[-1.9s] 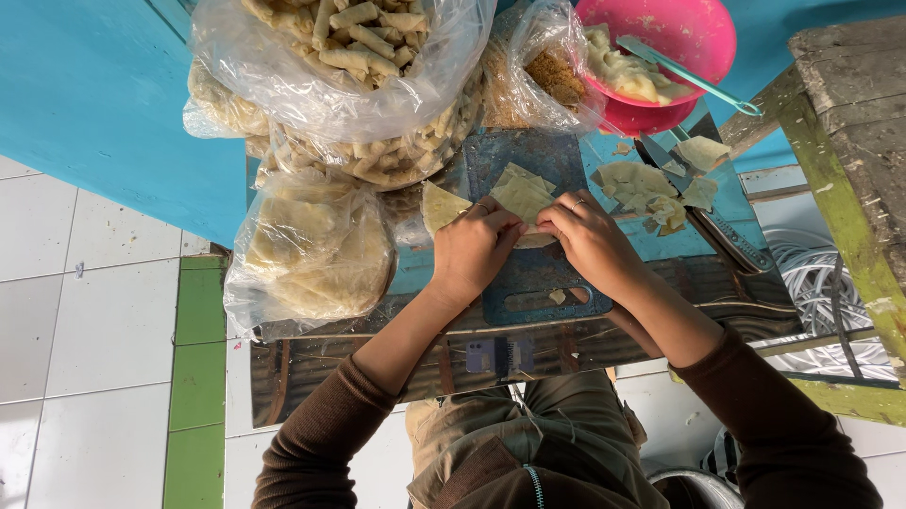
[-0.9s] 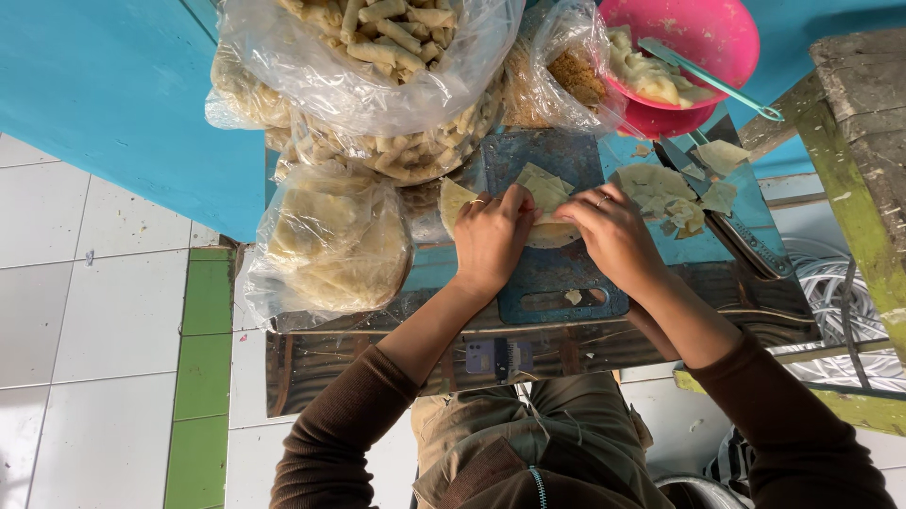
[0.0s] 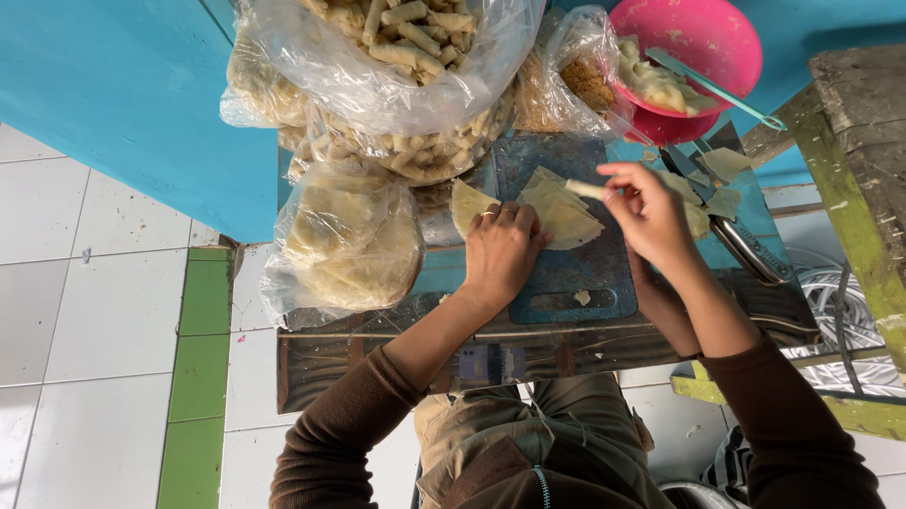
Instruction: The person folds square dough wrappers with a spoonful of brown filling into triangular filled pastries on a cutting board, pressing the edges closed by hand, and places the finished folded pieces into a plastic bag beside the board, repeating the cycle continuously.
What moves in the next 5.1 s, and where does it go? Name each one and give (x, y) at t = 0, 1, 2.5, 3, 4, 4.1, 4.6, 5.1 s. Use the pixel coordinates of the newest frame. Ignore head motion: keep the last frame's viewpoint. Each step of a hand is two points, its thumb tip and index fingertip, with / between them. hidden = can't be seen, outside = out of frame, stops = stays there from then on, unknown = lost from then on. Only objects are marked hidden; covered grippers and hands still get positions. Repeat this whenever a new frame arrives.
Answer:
clear plastic spoon: hidden (602, 102) (592, 225) (591, 229) (606, 105) stops
left hand: (549, 237)/(529, 232) (549, 230)/(545, 216) (562, 244)/(541, 207) (563, 243)/(538, 207) (539, 202)/(533, 210) stops
right hand: (605, 193)/(604, 169) (621, 119)/(622, 109) (618, 239)/(611, 228) (623, 239)/(615, 228) (671, 198)/(674, 189) (674, 211)/(682, 200) (713, 202)/(730, 191) (702, 222)/(708, 210)

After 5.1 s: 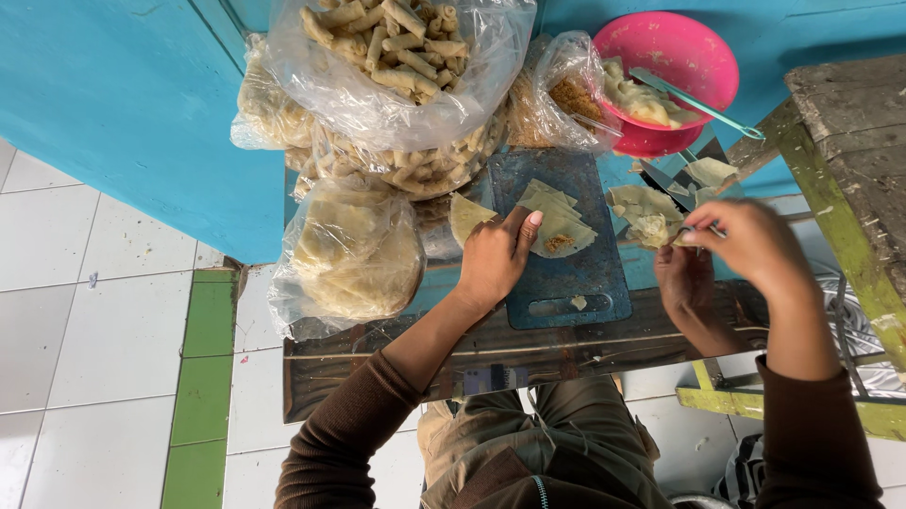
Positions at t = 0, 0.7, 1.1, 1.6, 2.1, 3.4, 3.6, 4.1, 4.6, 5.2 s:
pale dough wrapper: (561, 235) (561, 235) (552, 236) (560, 237) (560, 239) (554, 234) (553, 234) (555, 231) (551, 227) (550, 216)
torn dough scrap: (678, 238) (575, 236) (555, 245) hidden hidden hidden hidden hidden hidden hidden
left hand: (539, 217)/(528, 225) (540, 237)/(532, 216) (551, 244)/(535, 218) (544, 254)/(537, 220) (552, 264)/(543, 226) (547, 248)/(543, 239) (550, 246)/(541, 241) (546, 236)/(541, 234) (545, 228)/(533, 227) (543, 218)/(530, 217)
right hand: (691, 232)/(696, 220) (583, 242)/(575, 232) (564, 246)/(565, 231) (586, 243)/(598, 232) (576, 249)/(578, 223) (566, 242)/(566, 231) (564, 242)/(565, 231) (562, 237)/(563, 228) (560, 227)/(562, 220) (557, 218)/(559, 210)

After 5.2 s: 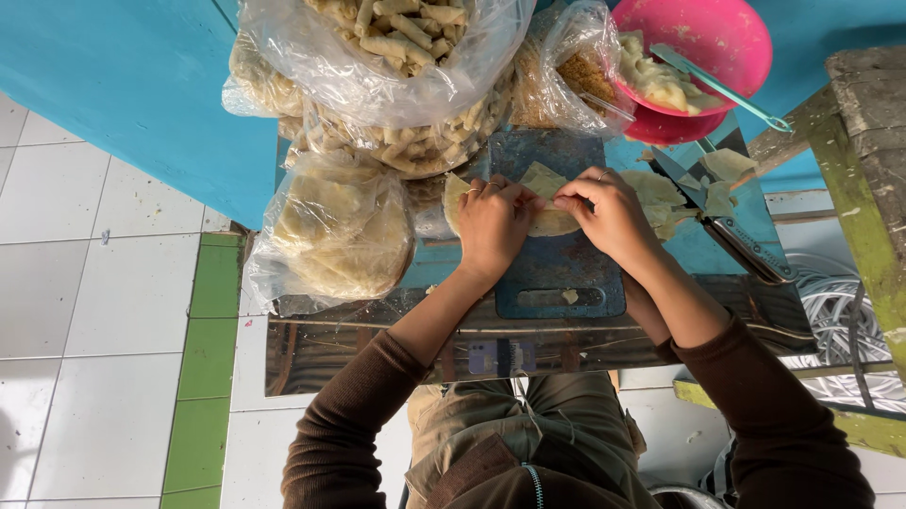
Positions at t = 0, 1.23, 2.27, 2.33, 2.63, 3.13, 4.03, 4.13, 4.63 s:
clear plastic spoon: (606, 105) (606, 105) (614, 83) (615, 82) (601, 97) (635, 89) (588, 220) (588, 220) (626, 117)
left hand: (542, 202)/(529, 201) (544, 213)/(536, 203) (540, 218)/(535, 206) (539, 218)/(534, 206) (539, 217)/(535, 204) (554, 228)/(531, 193) (562, 232)/(528, 191) stops
right hand: (558, 204)/(561, 195) outside (636, 102)/(644, 103) (634, 101)/(644, 105) (621, 112)/(628, 109) (666, 113)/(671, 105) (630, 234)/(632, 228) (634, 233)/(635, 228) (670, 144)/(675, 139)

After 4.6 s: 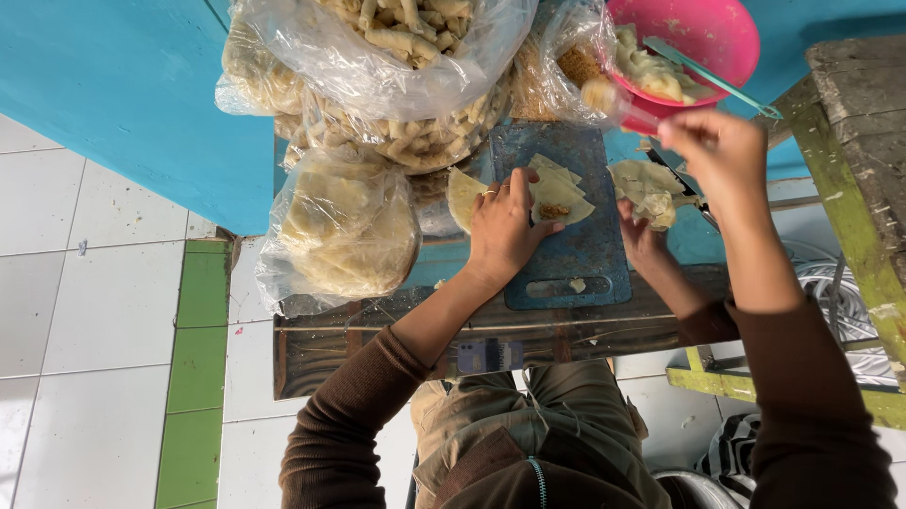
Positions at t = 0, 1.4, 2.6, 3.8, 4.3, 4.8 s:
pale dough wrapper: (559, 206) (551, 206) (553, 207) (549, 199) (546, 189) (551, 175)
left hand: (560, 228)/(533, 182) (539, 219)/(541, 212) (550, 220)/(538, 205) (543, 198)/(536, 192) (550, 197)/(526, 178) (537, 197)/(512, 179)
right hand: (665, 134)/(669, 129) (563, 222)/(561, 201) (563, 212)/(566, 201) (557, 197)/(558, 190) (576, 204)/(558, 186) (570, 182)/(557, 162)

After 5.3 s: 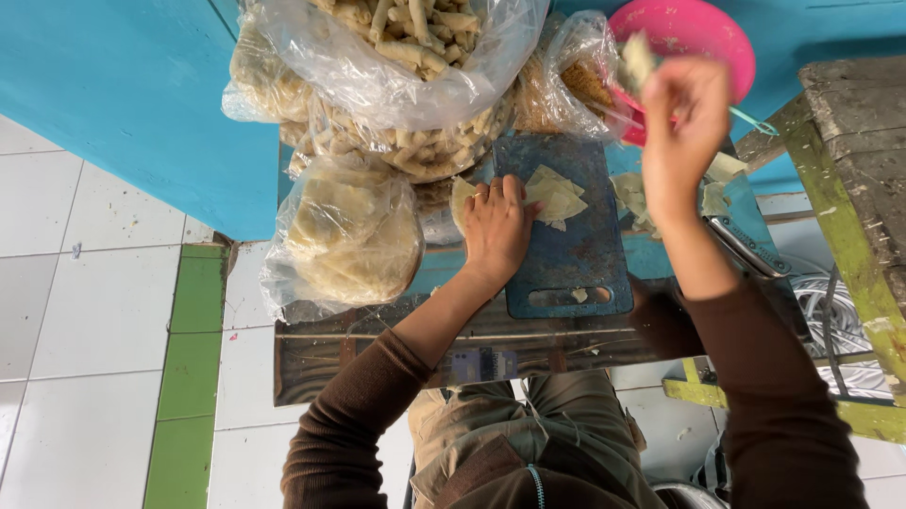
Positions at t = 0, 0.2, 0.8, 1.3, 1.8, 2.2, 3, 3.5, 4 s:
clear plastic spoon: (610, 113) (610, 113) (603, 109) (613, 93) (602, 101) (606, 99) (608, 105) (609, 101) (599, 148)
right hand: (644, 82)/(656, 80) outside/(646, 5) (618, 120)/(625, 116) (629, 114)/(635, 115) (620, 120)/(624, 116) (626, 117)/(631, 110) (630, 120)/(631, 114) (631, 118)/(632, 112) (637, 168)/(633, 158)

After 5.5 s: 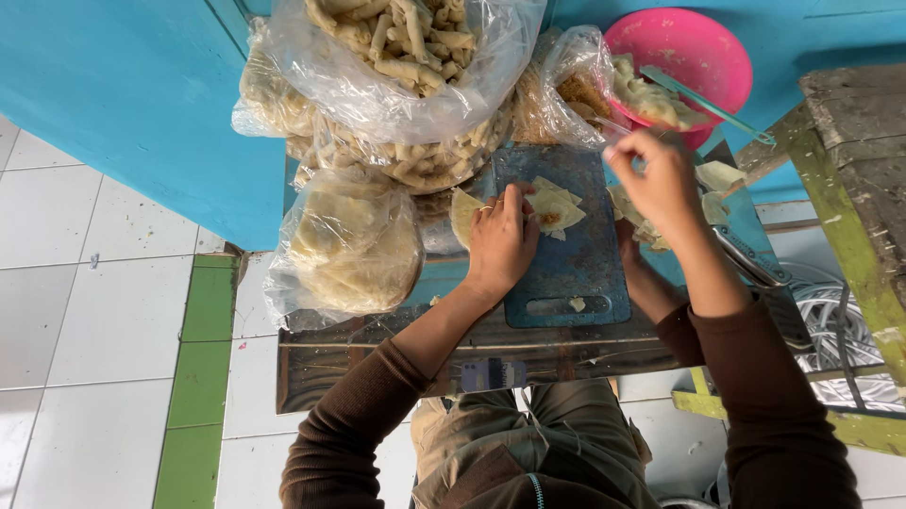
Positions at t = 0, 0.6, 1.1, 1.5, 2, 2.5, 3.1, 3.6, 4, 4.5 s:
left hand: (531, 218)/(527, 192) (533, 230)/(528, 210) (533, 236)/(532, 213) (532, 217)/(533, 212) (531, 214)/(528, 204) (539, 213)/(520, 197) (548, 218)/(524, 196) (552, 221)/(525, 194) (554, 224)/(526, 194) (539, 210)/(530, 194)
right hand: (602, 158)/(616, 153) (571, 220)/(577, 210) (559, 212)/(563, 206) (553, 230)/(552, 219) (557, 216)/(553, 211) (546, 215)/(546, 211) (548, 205)/(545, 202) stops

